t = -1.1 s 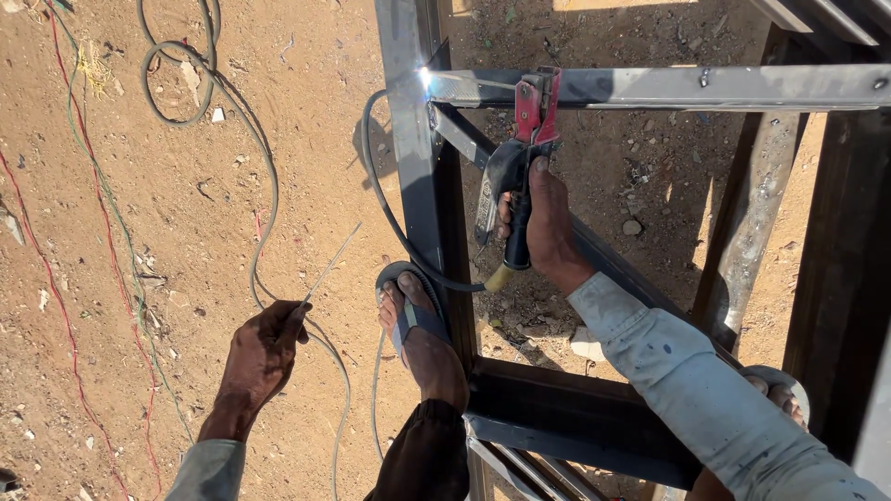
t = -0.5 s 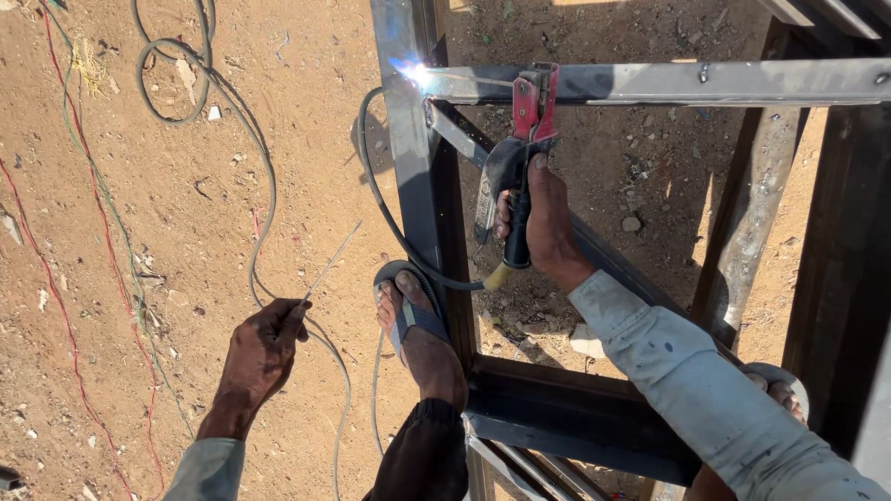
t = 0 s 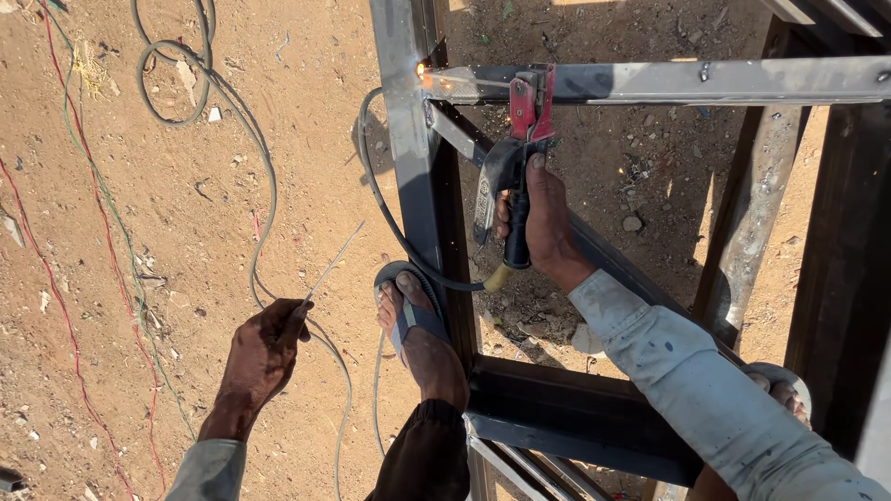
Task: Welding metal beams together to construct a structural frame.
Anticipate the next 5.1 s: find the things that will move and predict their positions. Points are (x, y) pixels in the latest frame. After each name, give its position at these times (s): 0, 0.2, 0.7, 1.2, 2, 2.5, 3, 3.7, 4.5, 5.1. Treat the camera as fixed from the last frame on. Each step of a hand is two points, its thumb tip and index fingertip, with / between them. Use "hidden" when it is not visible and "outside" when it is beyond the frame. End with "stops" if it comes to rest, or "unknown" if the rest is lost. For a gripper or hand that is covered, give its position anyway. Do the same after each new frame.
thin grey welding rod: (333, 263) (333, 263) (333, 263) (337, 264) (339, 266) (341, 266) (345, 265) (347, 264) stops
left hand: (301, 315)/(310, 311) (302, 316)/(310, 311) (302, 318)/(311, 313) (304, 314)/(311, 310) (307, 315)/(315, 313) (309, 314)/(316, 312) (310, 314)/(317, 309) (312, 313)/(318, 309) (316, 308)/(319, 305) (318, 308)/(321, 308)
right hand: (539, 161)/(508, 197) (541, 159)/(507, 194) (539, 157)/(504, 192) (542, 161)/(507, 189) (530, 162)/(501, 195) (528, 159)/(500, 190) (529, 160)/(500, 192) (528, 160)/(501, 195) (543, 167)/(507, 195) (521, 164)/(496, 191)

